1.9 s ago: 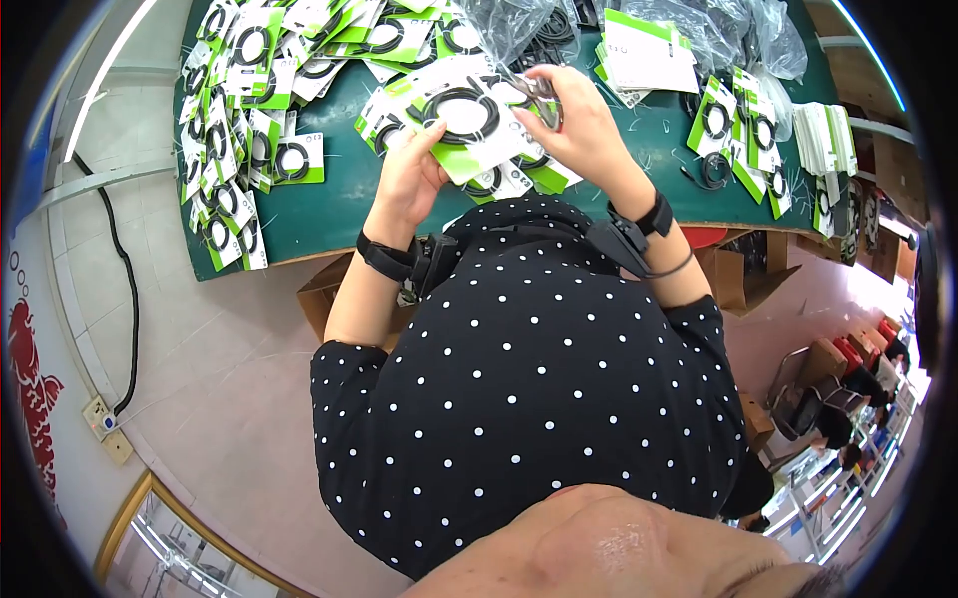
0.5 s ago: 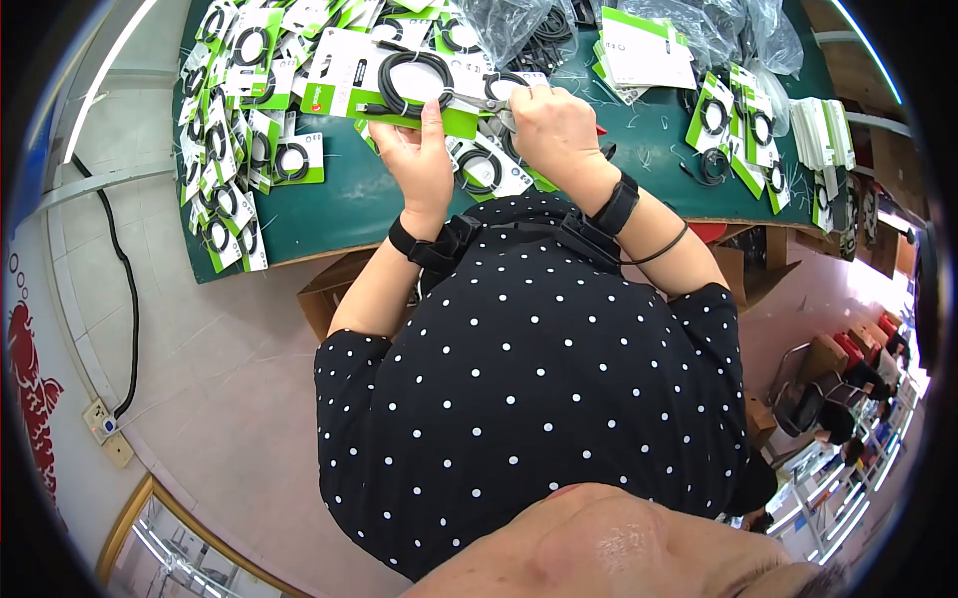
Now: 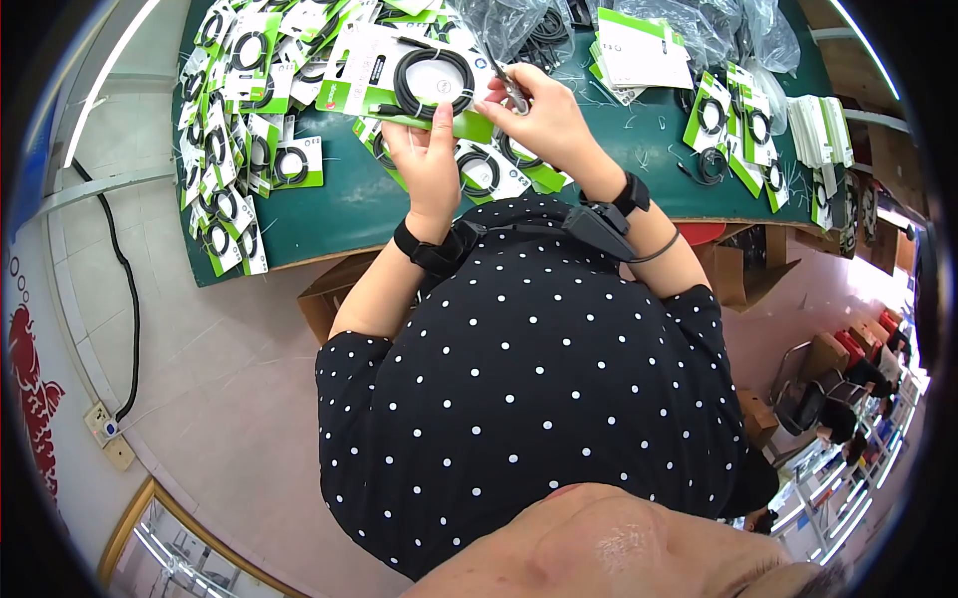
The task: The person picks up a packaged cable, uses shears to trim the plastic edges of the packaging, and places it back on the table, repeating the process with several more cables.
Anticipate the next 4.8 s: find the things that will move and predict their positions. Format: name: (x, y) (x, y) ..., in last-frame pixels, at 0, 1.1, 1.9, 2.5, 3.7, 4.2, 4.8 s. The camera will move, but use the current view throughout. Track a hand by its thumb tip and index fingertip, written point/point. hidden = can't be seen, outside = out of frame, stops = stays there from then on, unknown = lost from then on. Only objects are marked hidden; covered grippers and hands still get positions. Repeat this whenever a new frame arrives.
metal shears with red handles: (512, 90) (518, 92) (620, 115) (556, 110) (523, 136) (520, 135) (525, 141)
black cable on green-white card: (412, 78) (436, 77) (436, 100) (467, 109) (424, 100) (438, 105) (451, 110)
left hand: (445, 109)/(414, 94) (460, 110)/(437, 92) (431, 122)/(428, 104) (465, 139)/(450, 103) (448, 142)/(426, 120) (468, 143)/(443, 116) (471, 147)/(449, 113)
right hand: (487, 103)/(499, 88) (492, 109)/(499, 91) (593, 126)/(599, 111) (524, 131)/(520, 121) (526, 147)/(520, 121) (527, 144)/(525, 123) (531, 148)/(535, 132)

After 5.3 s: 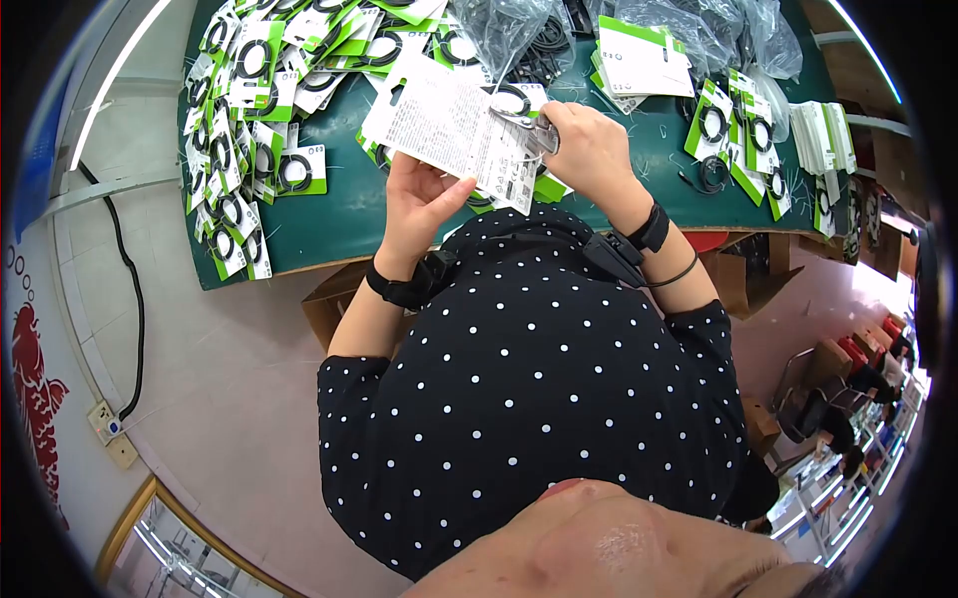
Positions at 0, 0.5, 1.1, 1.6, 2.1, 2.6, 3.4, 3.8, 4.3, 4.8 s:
metal shears with red handles: (540, 130) (575, 95) (546, 116) (558, 110) (565, 114) (536, 117) (539, 117) (543, 143) (547, 145) (551, 160)
black cable on green-white card: (461, 132) (468, 139) (476, 134) (472, 132) (476, 132) (451, 125) (449, 118) (424, 115) (429, 117) (473, 137)
left hand: (469, 183)/(438, 125) (465, 195)/(441, 137) (490, 177)/(462, 132) (485, 171)/(454, 123) (487, 172)/(456, 123) (471, 164)/(437, 122) (470, 153)/(437, 113) (425, 137)/(402, 110) (420, 134)/(405, 106) (435, 123)/(450, 121)
right hand: (553, 140)/(549, 120) (545, 110)/(540, 88) (504, 127)/(510, 105) (521, 120)/(526, 90) (524, 121)/(530, 93) (537, 126)/(545, 107) (545, 127)/(547, 108) (556, 143)/(551, 126) (559, 147)/(554, 128) (572, 157)/(562, 141)

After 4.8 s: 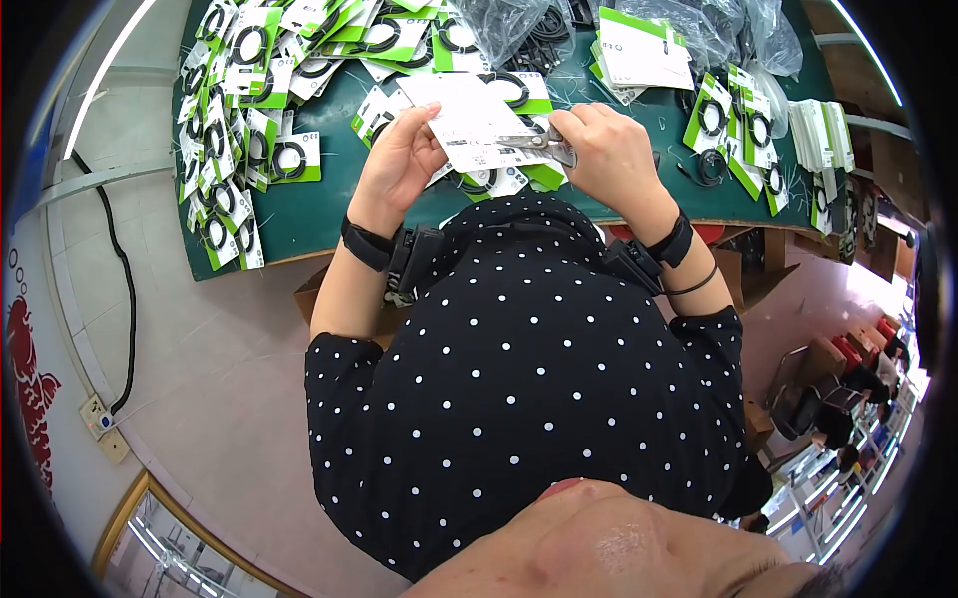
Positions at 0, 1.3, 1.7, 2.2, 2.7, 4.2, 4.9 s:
metal shears with red handles: (551, 145) (523, 137) (528, 135) (534, 123) (520, 105) (532, 56) (532, 83)
black cable on green-white card: (472, 120) (318, 315) hidden hidden hidden hidden hidden
black cable on green-white card: hidden hidden hidden (243, 44) (298, 50) (472, 81) (465, 95)
left hand: (433, 104)/(448, 104) (307, 307)/(308, 309) (294, 242)/(290, 241) (268, 46)/(232, 51) (326, 54)/(284, 38) (436, 71)/(416, 62) (452, 82)/(456, 74)
right hand: (572, 142)/(562, 125) (514, 147)/(514, 124) (520, 147)/(519, 123) (528, 133)/(530, 114) (514, 116)/(516, 97) (498, 71)/(497, 64) (494, 96)/(499, 77)

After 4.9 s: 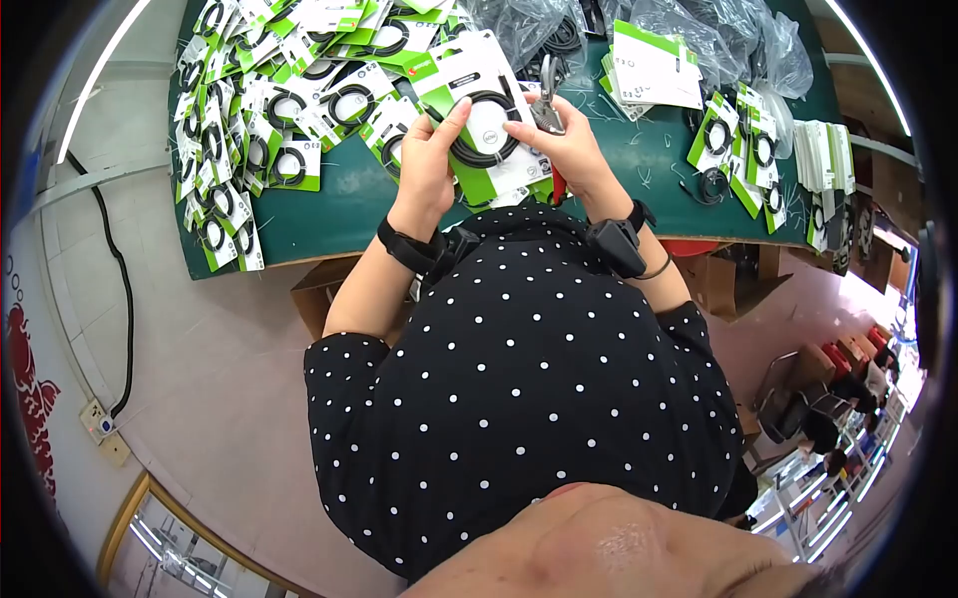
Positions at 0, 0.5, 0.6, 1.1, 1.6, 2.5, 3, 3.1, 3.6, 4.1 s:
metal shears with red handles: (548, 111) (543, 148) (538, 150) (532, 135) (534, 133) (555, 121) (560, 131) (569, 131) (648, 152) (578, 136)
black cable on green-white card: (479, 120) (437, 110) (433, 106) (428, 101) (430, 100) (444, 102) (471, 109) (476, 109) (463, 112) (503, 135)
left hand: (467, 108)/(470, 97) (441, 119)/(445, 113) (440, 115)/(443, 110) (440, 115)/(446, 110) (448, 118)/(444, 109) (453, 115)/(458, 107) (472, 119)/(479, 110) (475, 121)/(489, 115) (459, 126)/(463, 112) (488, 137)/(499, 123)
right hand: (509, 124)/(514, 101) (544, 149)/(545, 123) (549, 159)/(545, 134) (555, 148)/(554, 131) (557, 142)/(556, 126) (545, 125)/(544, 105) (531, 137)/(536, 116) (536, 145)/(540, 124) (614, 159)/(624, 132) (540, 158)/(544, 132)

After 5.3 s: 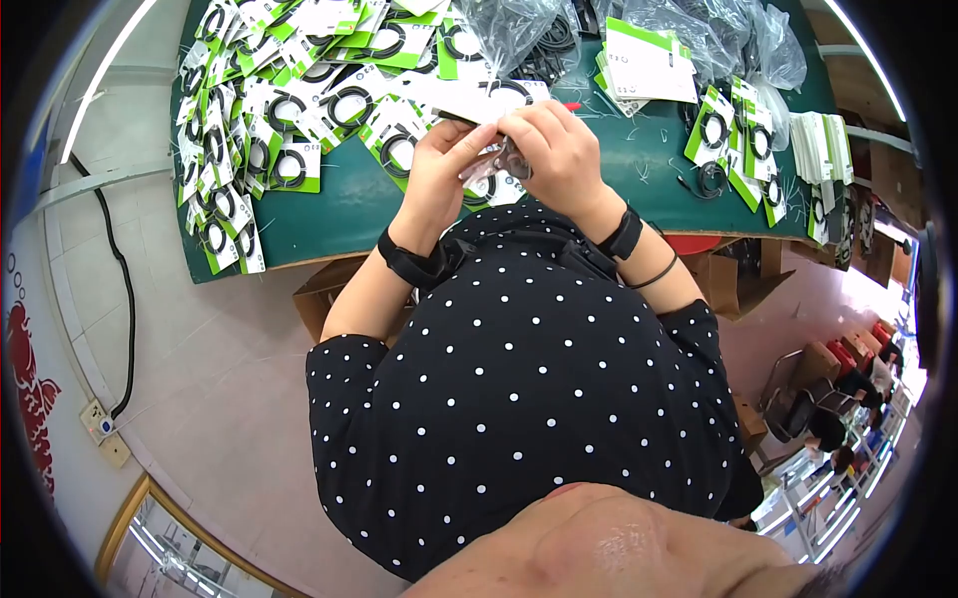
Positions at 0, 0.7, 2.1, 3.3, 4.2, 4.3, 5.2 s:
metal shears with red handles: (509, 154) (532, 143) (550, 122) (554, 143) (554, 152) (552, 154) (519, 152)
black cable on green-white card: (467, 102) (444, 108) (472, 124) (438, 104) (470, 121) (472, 121) (258, 267)
left hand: (487, 134)/(487, 125) (477, 150)/(468, 132) (494, 179)/(485, 132) (436, 134)/(447, 117) (422, 114)/(456, 110) (424, 115)/(459, 111) (263, 269)/(265, 269)
right hand: (511, 142)/(506, 118) (515, 177)/(540, 125) (531, 135)/(562, 104) (541, 155)/(562, 132) (551, 162)/(567, 136) (547, 165)/(565, 137) (507, 164)/(520, 143)

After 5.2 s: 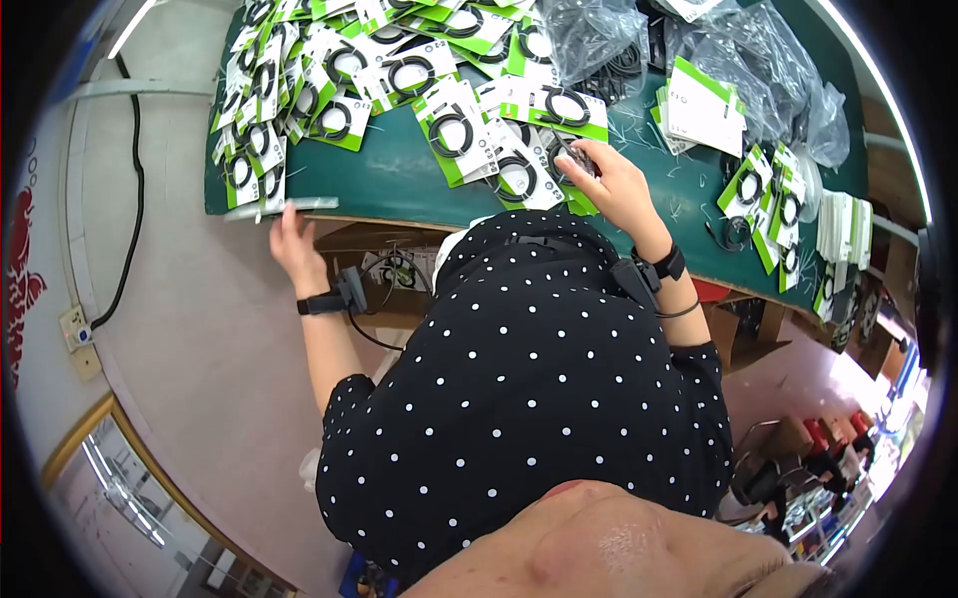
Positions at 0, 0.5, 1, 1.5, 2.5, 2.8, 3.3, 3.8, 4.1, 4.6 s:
metal shears with red handles: (575, 158) (570, 161) (599, 162) (606, 126) (617, 115) (614, 135) (592, 144) (592, 145) (618, 124) (607, 111)
black cable on green-white card: hidden hidden outside (429, 23) (542, 117) (506, 97) (506, 92) (507, 93) (515, 95) (521, 88)
left hand: (286, 211)/(287, 212) (334, 197)/(334, 194) outside (395, 51)/(402, 47) (529, 106)/(542, 100) (482, 87)/(497, 85) (484, 86)/(501, 87) (493, 85)/(506, 87) (497, 89)/(511, 91) (515, 97)/(523, 91)
right hand: (563, 166)/(576, 150) (562, 172)/(571, 162) (580, 169)/(580, 158) (583, 131)/(584, 124) (581, 121)/(585, 105) (593, 138)/(604, 114) (613, 154)/(614, 144) (615, 162)/(612, 144) (605, 128)/(612, 109) (576, 119)/(584, 103)

